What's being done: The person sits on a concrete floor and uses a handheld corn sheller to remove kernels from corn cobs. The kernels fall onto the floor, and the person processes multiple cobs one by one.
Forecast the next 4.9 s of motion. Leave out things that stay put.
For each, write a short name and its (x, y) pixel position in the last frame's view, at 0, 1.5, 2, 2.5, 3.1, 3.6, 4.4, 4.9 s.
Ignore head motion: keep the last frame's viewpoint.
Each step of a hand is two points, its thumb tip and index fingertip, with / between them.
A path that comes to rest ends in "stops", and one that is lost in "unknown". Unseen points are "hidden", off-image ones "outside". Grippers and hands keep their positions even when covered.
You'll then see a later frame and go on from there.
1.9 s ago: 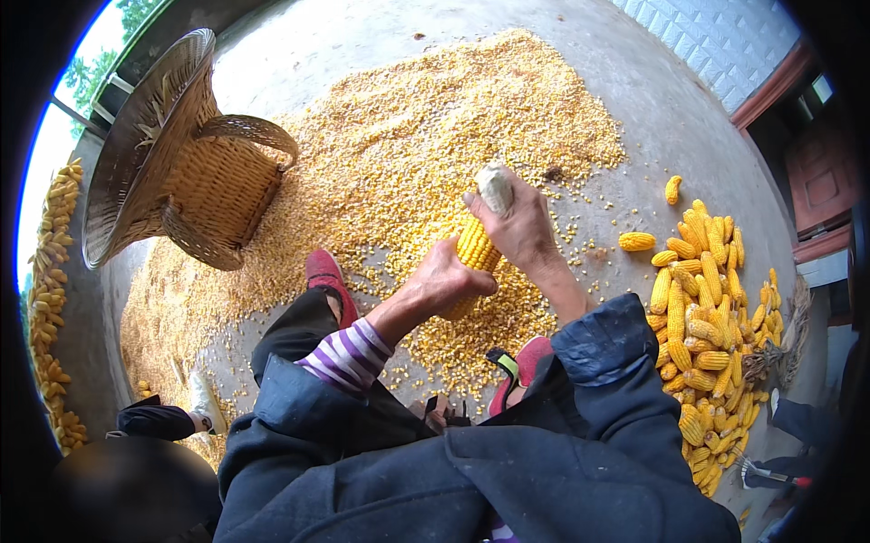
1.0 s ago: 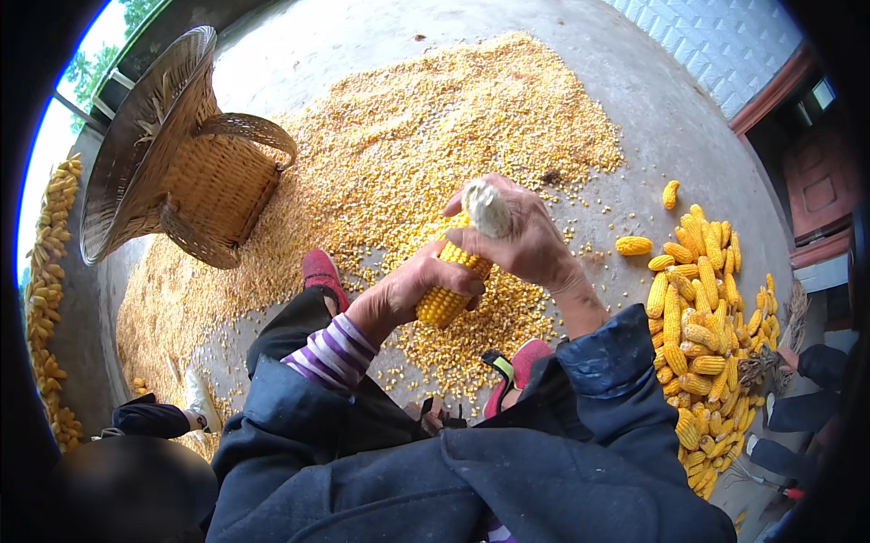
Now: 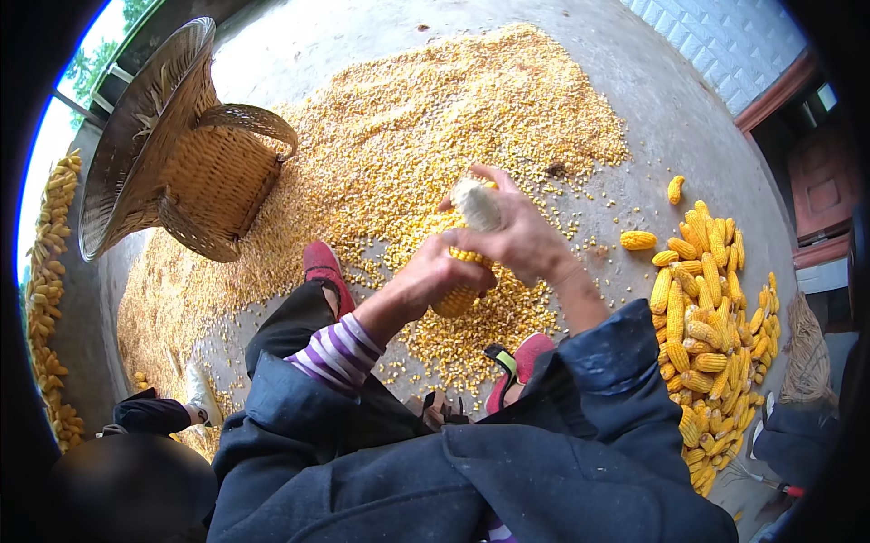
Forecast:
yellow ear of corn: (461, 269) (464, 242) (461, 242) (469, 221) (464, 221) (467, 211) (467, 236) (476, 234)
bare white corn cob: (478, 210) (485, 193) (479, 200) (518, 187) (496, 199) (499, 192) (504, 191) (520, 191)
left hand: (485, 282)/(490, 274) (475, 271)/(453, 244) (475, 267)/(453, 247) (491, 271)/(476, 238) (476, 260)/(462, 228) (480, 249)/(453, 209) (496, 274)/(490, 253) (484, 286)/(472, 254)
right hand: (453, 232)/(457, 204) (451, 198)/(461, 189) (447, 206)/(458, 199) (481, 171)/(480, 157) (451, 202)/(449, 175) (458, 185)/(455, 158) (460, 183)/(478, 172) (487, 170)/(489, 165)

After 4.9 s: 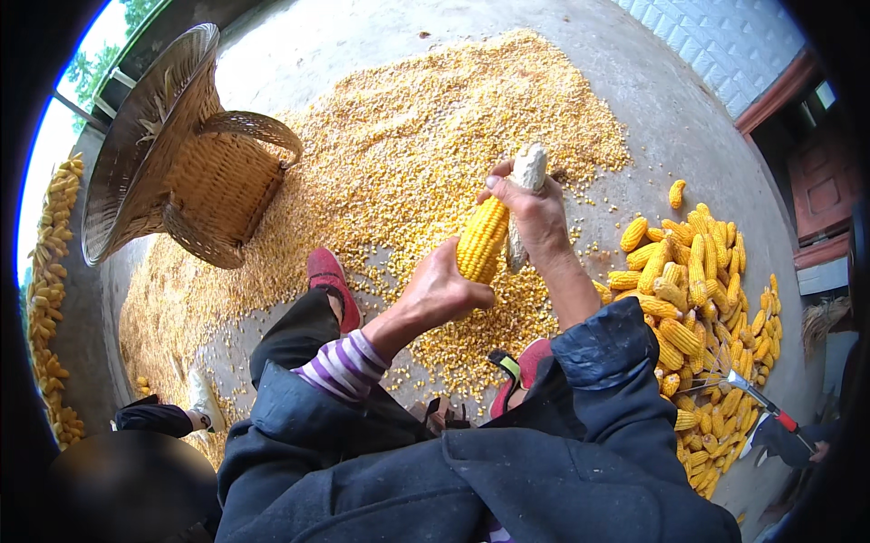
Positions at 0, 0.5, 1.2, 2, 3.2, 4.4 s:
yellow ear of corn: (481, 240) (469, 224) (469, 226) (477, 206) (475, 223) (466, 204)
bare white corn cob: (525, 197) (515, 195) (503, 191) (528, 188) (526, 169) (517, 189)
left hand: (489, 292)/(477, 260) (485, 275)/(468, 238) (498, 268)/(486, 250) (466, 255)/(449, 221) (502, 266)/(498, 226) (474, 250)/(462, 221)
right hand: (492, 177)/(493, 172) (473, 189)/(470, 162) (468, 183)/(480, 178) (504, 154)/(494, 141) (482, 163)/(490, 147) (480, 176)/(476, 146)

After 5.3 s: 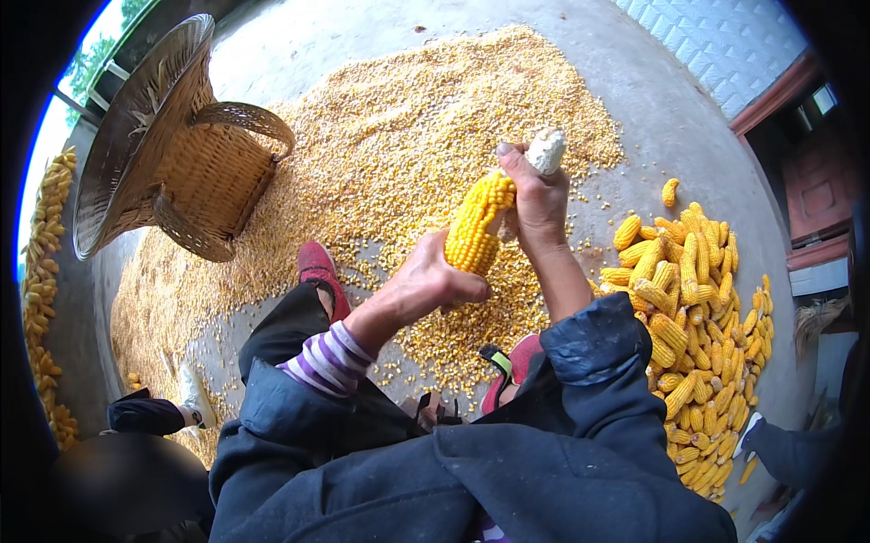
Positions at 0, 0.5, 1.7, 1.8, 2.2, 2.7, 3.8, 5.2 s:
yellow ear of corn: (478, 228) (460, 219) (456, 216) (454, 222) (460, 206) (471, 220) (468, 226) (477, 235)
bare white corn cob: (540, 166) (503, 180) (498, 193) (487, 188) (507, 177) (524, 165) (516, 180) (539, 162)
left hand: (491, 292)/(481, 263) (455, 258)/(435, 223) (483, 263)/(473, 234) (481, 262)/(470, 235) (475, 253)/(460, 220) (489, 264)/(493, 240) (473, 271)/(465, 239) (474, 302)/(480, 267)
right hand: (502, 147)/(505, 150) (462, 170)/(461, 154) (457, 184)/(457, 154) (448, 188)/(452, 162) (464, 168)/(466, 152) (476, 154)/(486, 145) (476, 165)/(482, 155) (495, 155)/(498, 151)

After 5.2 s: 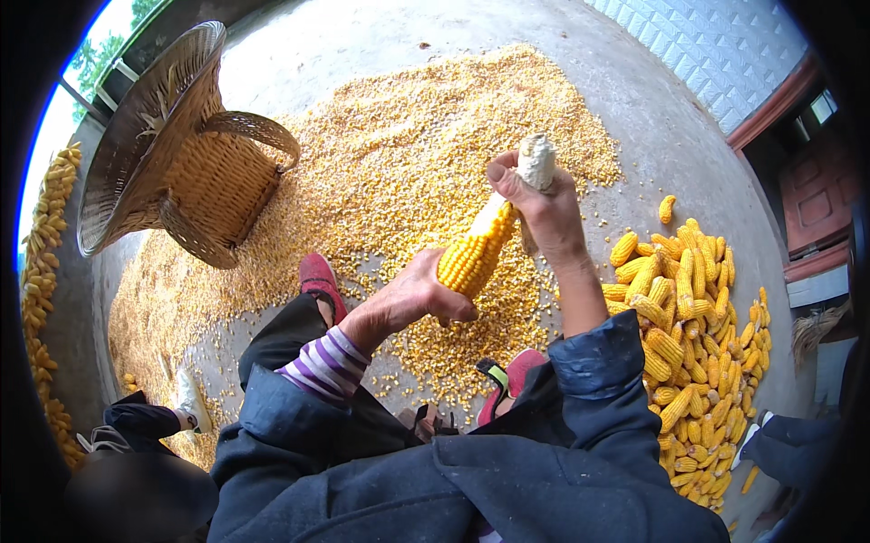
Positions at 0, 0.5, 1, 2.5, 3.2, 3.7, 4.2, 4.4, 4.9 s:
yellow ear of corn: (476, 250) (484, 265) (451, 235) (454, 251) (464, 246) (468, 248) (454, 251) (466, 250) (467, 251)
bare white corn cob: (536, 181) (541, 173) (509, 200) (483, 205) (501, 198) (506, 205) (480, 202) (510, 196) (503, 198)
left hand: (472, 314)/(478, 281) (468, 335)/(483, 300) (435, 257)/(427, 234) (474, 284)/(459, 263) (482, 290)/(470, 270) (490, 294)/(480, 268) (460, 277)/(442, 244) (485, 296)/(476, 272) (486, 297)/(476, 275)
right hand: (494, 174)/(497, 170) (513, 165)/(500, 167) (471, 179)/(475, 163) (446, 211)/(452, 199) (460, 191)/(474, 188) (469, 193)/(478, 180) (445, 208)/(451, 190) (465, 185)/(479, 183) (456, 199)/(467, 188)

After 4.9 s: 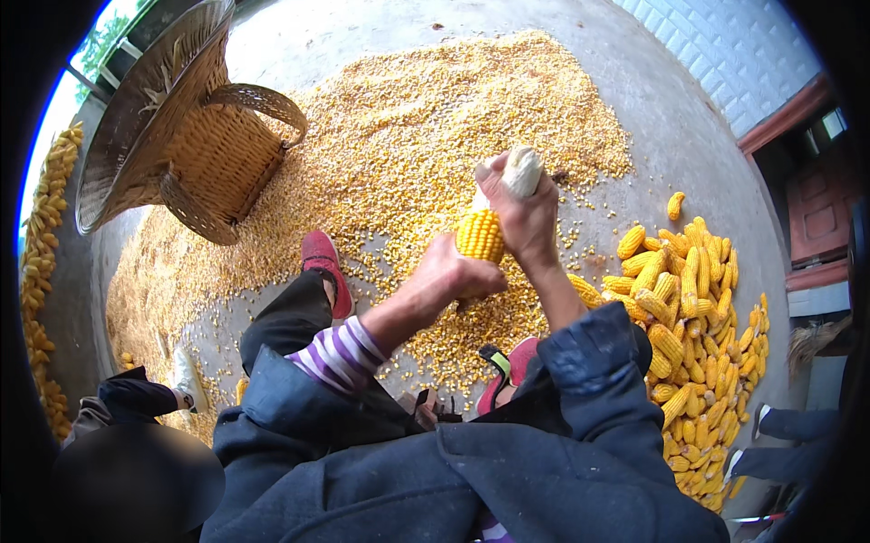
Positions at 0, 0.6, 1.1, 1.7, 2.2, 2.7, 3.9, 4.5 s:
yellow ear of corn: (480, 233) (456, 230) (481, 217) (476, 223) (476, 221) (477, 221) (469, 219) (467, 215)
bare white corn cob: (521, 181) (492, 195) (542, 164) (526, 167) (519, 172) (519, 173) (512, 172) (511, 189)
left hand: (498, 282)/(488, 259) (466, 249)/(451, 217) (504, 262)/(497, 236) (496, 271)/(486, 257) (495, 264)/(484, 241) (493, 262)/(474, 227) (480, 259)/(470, 235) (472, 254)/(460, 219)
right hand: (472, 179)/(483, 169) (446, 201)/(449, 167) (489, 151)/(504, 146) (477, 159)/(498, 156) (476, 161)/(492, 160) (479, 162)/(492, 162) (470, 174)/(479, 162) (469, 182)/(473, 161)

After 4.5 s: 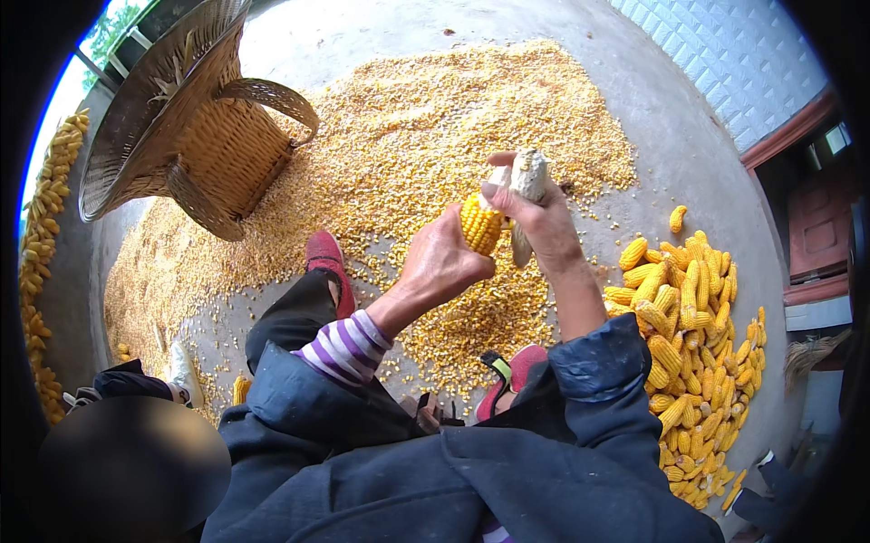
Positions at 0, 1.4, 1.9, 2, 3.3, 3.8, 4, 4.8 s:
yellow ear of corn: (481, 221) (470, 228) (482, 239) (479, 236) (462, 232) (464, 225) (468, 245) (472, 240)
bare white corn cob: (526, 198) (519, 200) (528, 187) (532, 181) (503, 206) (511, 198) (492, 198) (505, 188)
left hand: (484, 260)/(473, 225) (462, 192)/(476, 215) (460, 199)/(489, 214) (452, 194)/(496, 221) (442, 189)/(477, 202) (439, 188)/(474, 211) (445, 194)/(476, 208) (451, 204)/(480, 229)
right hand: (486, 189)/(490, 169) (468, 186)/(475, 165) (480, 175)/(498, 174) (480, 169)/(499, 162) (456, 205)/(456, 177) (474, 182)/(475, 162) (450, 199)/(456, 181) (467, 180)/(484, 181)

